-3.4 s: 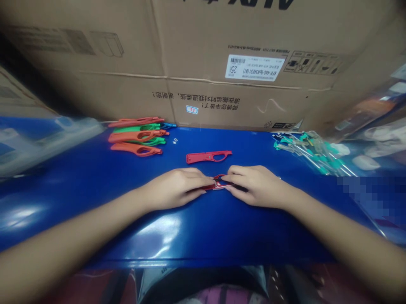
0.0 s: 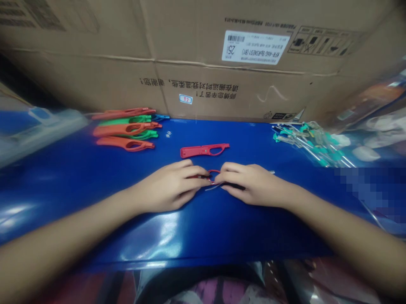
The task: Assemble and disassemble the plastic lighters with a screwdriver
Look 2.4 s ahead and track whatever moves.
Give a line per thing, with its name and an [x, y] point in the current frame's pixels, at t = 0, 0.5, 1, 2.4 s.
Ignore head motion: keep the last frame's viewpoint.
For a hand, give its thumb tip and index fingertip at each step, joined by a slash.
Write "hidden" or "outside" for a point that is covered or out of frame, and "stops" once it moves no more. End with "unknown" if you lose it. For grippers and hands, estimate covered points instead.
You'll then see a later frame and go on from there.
right hand: [226, 188]/[215, 185] [225, 189]/[234, 190] [229, 186]/[223, 185] [224, 186]/[218, 184]

